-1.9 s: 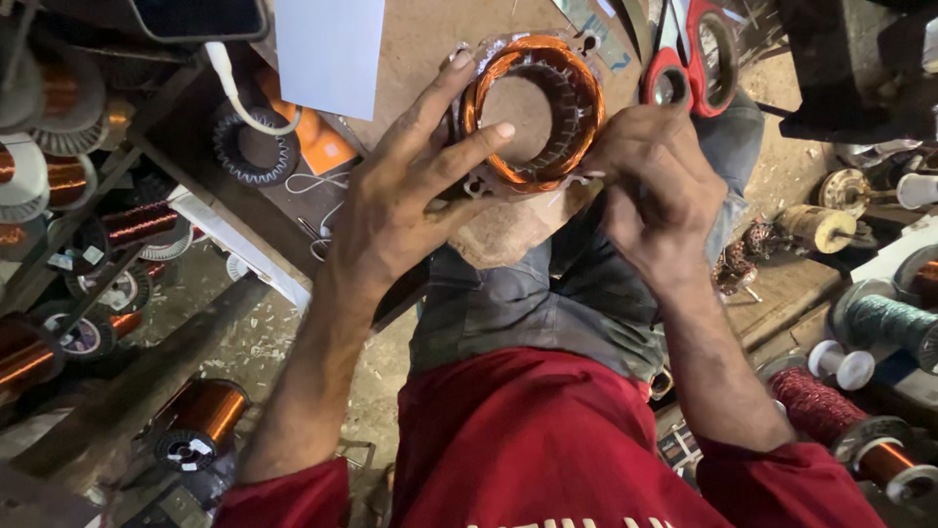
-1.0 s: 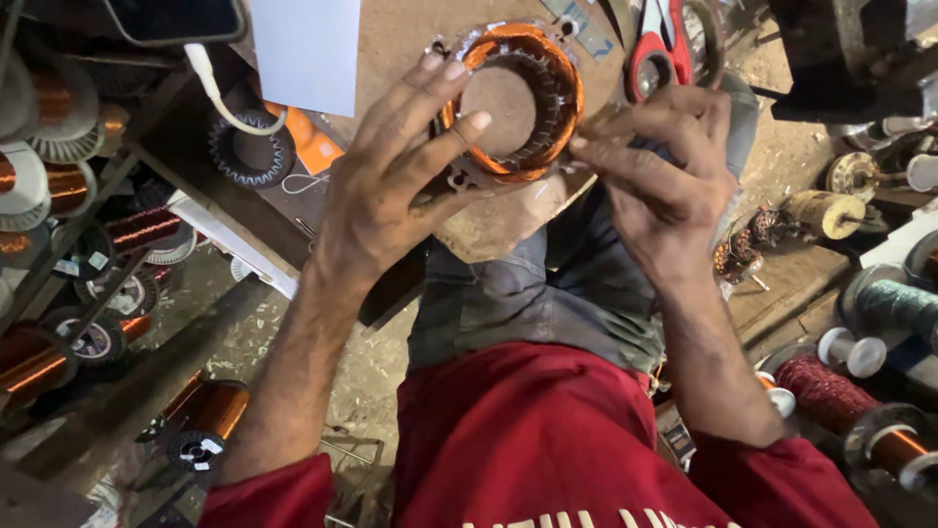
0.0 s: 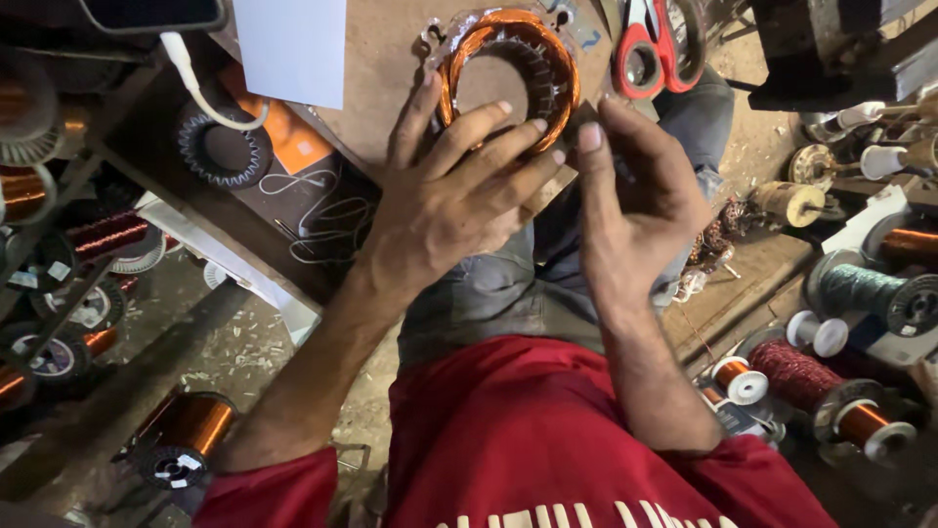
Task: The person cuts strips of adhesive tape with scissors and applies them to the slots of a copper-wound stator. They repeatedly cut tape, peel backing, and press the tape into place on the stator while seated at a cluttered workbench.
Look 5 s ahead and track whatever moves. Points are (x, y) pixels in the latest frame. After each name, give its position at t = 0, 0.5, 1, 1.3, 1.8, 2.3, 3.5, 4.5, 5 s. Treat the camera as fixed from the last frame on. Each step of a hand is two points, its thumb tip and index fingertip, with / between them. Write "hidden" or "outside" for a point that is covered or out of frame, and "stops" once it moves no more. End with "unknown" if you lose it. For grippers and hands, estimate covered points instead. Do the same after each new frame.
copper-wound stator: (501, 85) (517, 82) (483, 91) (516, 81) (502, 97) (495, 82) stops
long brown tape strip: (604, 15) (604, 15) (604, 15) (604, 15) (604, 15) (604, 15) (600, 291) (642, 224) (677, 138)
short brown tape piece: (580, 123) (576, 77) hidden hidden hidden hidden hidden hidden hidden
left hand: (524, 197)/(551, 156) (521, 187)/(555, 149) (445, 128)/(431, 48) (441, 118)/(414, 35) (481, 82)/outside (478, 36)/outside (591, 286)/(583, 266) (509, 319)/(497, 288) (519, 286)/(503, 258)
right hand: (588, 135)/(615, 105) (587, 94)/(596, 68) (532, 7)/outside (556, 35)/(558, 17) (625, 179)/(629, 83) (661, 57)/(665, 17) (641, 323)/(643, 288) (715, 185)/(785, 111) (695, 145)/(705, 119)

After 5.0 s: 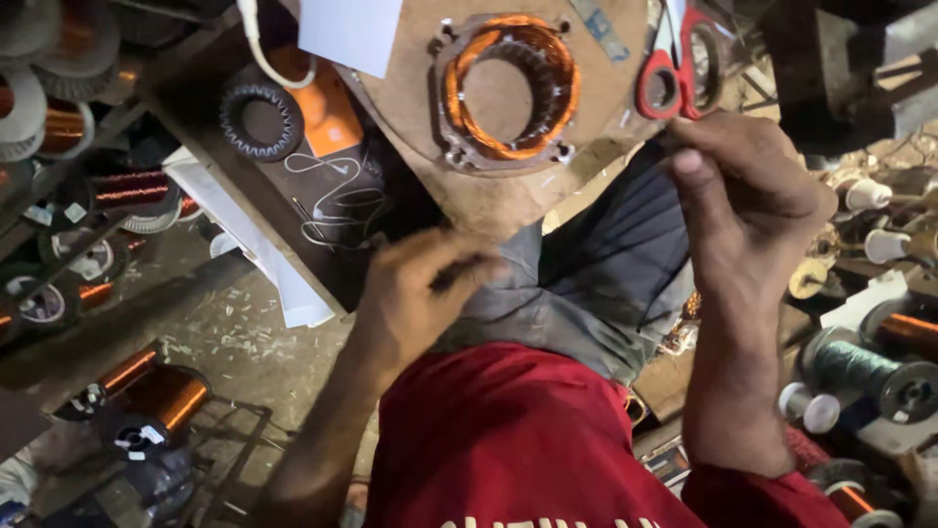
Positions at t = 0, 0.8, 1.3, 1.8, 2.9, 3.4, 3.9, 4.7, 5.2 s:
copper-wound stator: (507, 91) (521, 106) (521, 104) (510, 103) (501, 100) (498, 99) (498, 93) (495, 108) (501, 111)
long brown tape strip: (660, 147) (725, 95) (566, 138) (635, 77) (691, 117) (643, 72) (557, 28) (611, 62) (564, 34)
left hand: (500, 274)/(488, 244) (499, 184)/(478, 118) (489, 178)/(489, 177) (485, 158)/(487, 138) (530, 176)/(562, 141) (535, 199)/(551, 158) (532, 205)/(545, 151) (536, 197)/(559, 148) (535, 185)/(562, 144)
right hand: (674, 154)/(684, 130) (553, 166)/(518, 157) (558, 175)/(518, 157) (573, 191)/(530, 153) (598, 126)/(643, 108) (587, 139)/(648, 120) (578, 94)/(584, 56) (587, 118)/(637, 80) (618, 114)/(629, 90)

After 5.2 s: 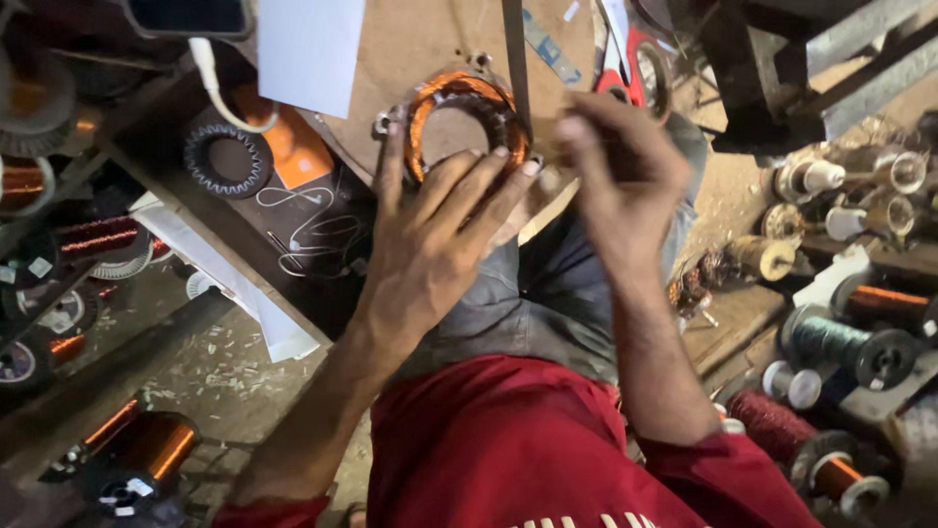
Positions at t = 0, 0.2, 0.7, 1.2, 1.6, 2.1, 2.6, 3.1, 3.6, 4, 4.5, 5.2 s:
copper-wound stator: (465, 132) (484, 154) (484, 154) (484, 154) (484, 154) (484, 154) (452, 118) (444, 120) (392, 125) (395, 126) (401, 128) outside
red-handled scissors: (627, 62) (615, 72) (686, 113) (724, 160) (733, 137) (586, 76) (596, 19) stops
long brown tape strip: (516, 59) (516, 59) (524, 43) (536, 48) (539, 52) outside stops
short brown tape piece: hidden hidden hidden hidden hidden (537, 147) (524, 130) (507, 97) hidden hidden hidden hidden
left hand: (503, 200)/(524, 160) (486, 110)/(479, 64) (499, 68)/(487, 45) (502, 72)/(494, 48) (497, 75)/(497, 53) (431, 58)/outside (488, 201)/(511, 163) (477, 193)/(507, 149) (487, 193)/(500, 162) (358, 194)/(336, 166) (297, 187)/(287, 173) outside
right hand: (575, 128)/(583, 104) (627, 98)/(644, 75) (700, 170)/(747, 117) (769, 231)/(772, 137) (780, 193)/(743, 149) (600, 139)/(608, 98) (534, 138)/(540, 116) (524, 74)/(535, 65) (461, 39)/(459, 4) (360, 113)/(332, 48) (579, 67)/outside (512, 48)/outside

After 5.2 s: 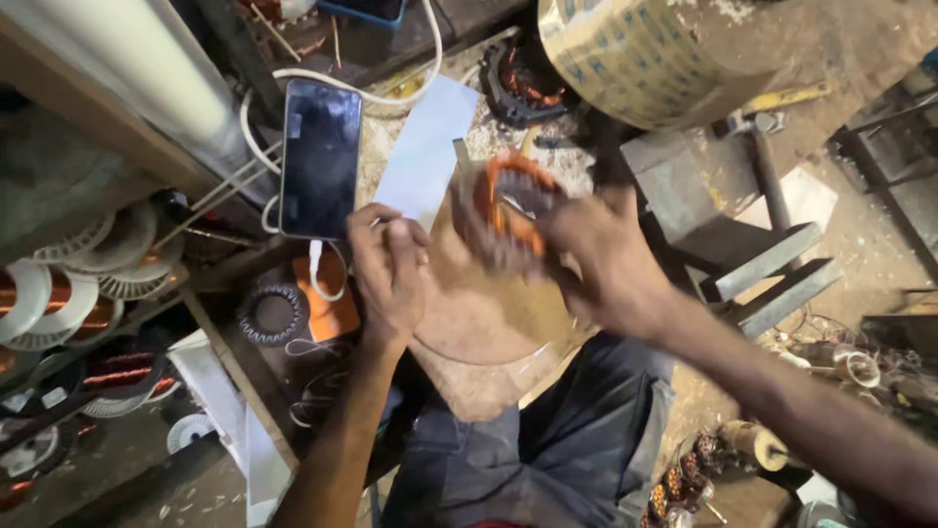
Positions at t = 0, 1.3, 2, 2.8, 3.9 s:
copper-wound stator: (507, 211) (545, 27) (523, 58) (494, 64) (494, 64)
left hand: (399, 226)/(398, 220) (434, 225)/(428, 227) (435, 222)/(428, 225) (435, 223)/(419, 222) (336, 186)/(218, 162)
right hand: (534, 273)/(533, 233) (546, 84)/(554, 47) (530, 110)/(535, 58) unknown

